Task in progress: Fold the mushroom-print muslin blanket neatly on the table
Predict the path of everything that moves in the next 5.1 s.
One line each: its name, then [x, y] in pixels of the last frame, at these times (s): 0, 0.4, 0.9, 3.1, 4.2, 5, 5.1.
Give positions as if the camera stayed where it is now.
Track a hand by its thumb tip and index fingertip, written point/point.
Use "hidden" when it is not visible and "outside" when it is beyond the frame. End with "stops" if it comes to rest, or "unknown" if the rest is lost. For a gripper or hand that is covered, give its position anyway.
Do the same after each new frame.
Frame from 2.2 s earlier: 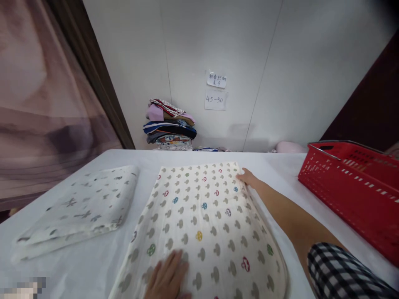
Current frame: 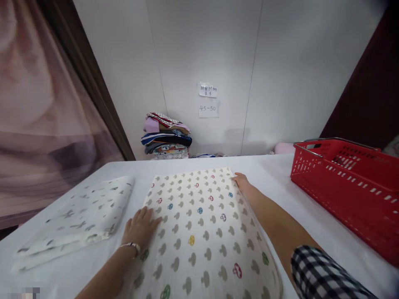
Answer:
mushroom-print muslin blanket: [197, 228] [196, 225] [200, 226] [202, 228] [197, 211] [190, 214] [191, 217]
left hand: [158, 218]/[152, 210] [158, 217]/[153, 209] [159, 217]/[153, 209] [157, 190]/[154, 193] [158, 182]/[149, 181] [118, 266]/[116, 250] [116, 274]/[114, 257]

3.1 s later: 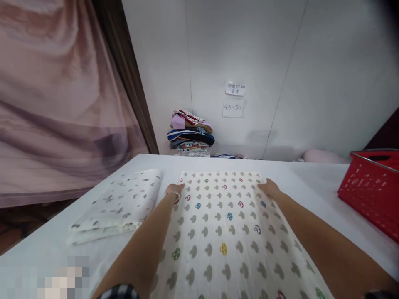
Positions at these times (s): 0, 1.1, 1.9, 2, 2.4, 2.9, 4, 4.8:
mushroom-print muslin blanket: [228, 233] [222, 213] [223, 217] [223, 221] [225, 227] [225, 225] [228, 226] [230, 227]
left hand: [183, 185]/[179, 188] [184, 177]/[176, 175] [152, 258]/[150, 240] [151, 265]/[147, 247] [264, 293]/[261, 269] [312, 284]/[304, 273] [309, 283]/[309, 285] [314, 284]/[309, 283]
right hand: [258, 186]/[264, 182] [254, 175]/[262, 172] [303, 266]/[300, 239] [304, 271]/[302, 244] [312, 265]/[308, 245] [314, 271]/[310, 243] [318, 282]/[307, 244] [319, 279]/[309, 245]

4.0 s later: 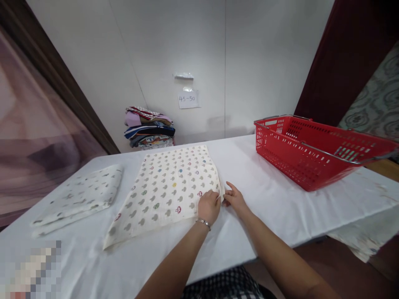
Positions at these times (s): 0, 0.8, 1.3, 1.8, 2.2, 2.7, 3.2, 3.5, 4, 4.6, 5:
left hand: [219, 197]/[220, 199] [219, 196]/[220, 198] [222, 199]/[222, 200] [216, 193]/[218, 196] [222, 200]/[223, 202] [220, 196]/[222, 199] [221, 196]/[222, 199] [218, 195]/[219, 197] [225, 202]/[223, 201] [222, 201]/[223, 197] [209, 207]/[211, 206]

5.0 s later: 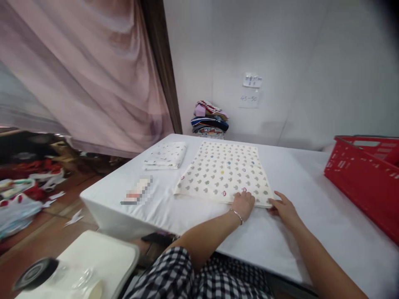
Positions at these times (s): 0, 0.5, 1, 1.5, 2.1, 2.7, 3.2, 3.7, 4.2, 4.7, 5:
mushroom-print muslin blanket: [226, 169] [227, 172] [223, 171] [222, 172] [219, 172] [218, 172] [218, 171] [219, 172] [220, 172] stops
left hand: [251, 202]/[252, 202] [179, 195]/[187, 190] [178, 192]/[180, 189] [177, 192]/[180, 189] [176, 191]/[180, 190] [175, 191]/[179, 190] [176, 197]/[179, 189] [172, 196]/[177, 192] [173, 191]/[178, 187] [192, 183]/[191, 176] [192, 181]/[190, 174]
right hand: [268, 199]/[273, 192] [268, 201]/[271, 194] [231, 200]/[228, 195] [193, 193]/[189, 193] [187, 192]/[182, 195] [178, 192]/[178, 194] [177, 193]/[176, 195] [191, 205]/[186, 198] [201, 210]/[200, 197] [209, 202]/[207, 192] [245, 187]/[249, 180]

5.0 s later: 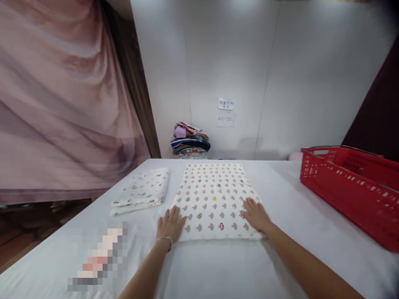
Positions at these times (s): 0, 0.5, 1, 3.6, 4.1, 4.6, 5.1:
mushroom-print muslin blanket: [216, 197] [216, 195] [215, 197] [228, 131] [229, 182] [229, 199] [230, 200]
left hand: [183, 217]/[179, 208] [182, 216]/[179, 207] [230, 238]/[229, 221] unknown
right hand: [243, 210]/[243, 201] [249, 207]/[249, 199] [263, 217]/[263, 204] [306, 93]/[306, 91] [283, 194]/[283, 193] [292, 236]/[293, 233] [282, 241]/[276, 236]

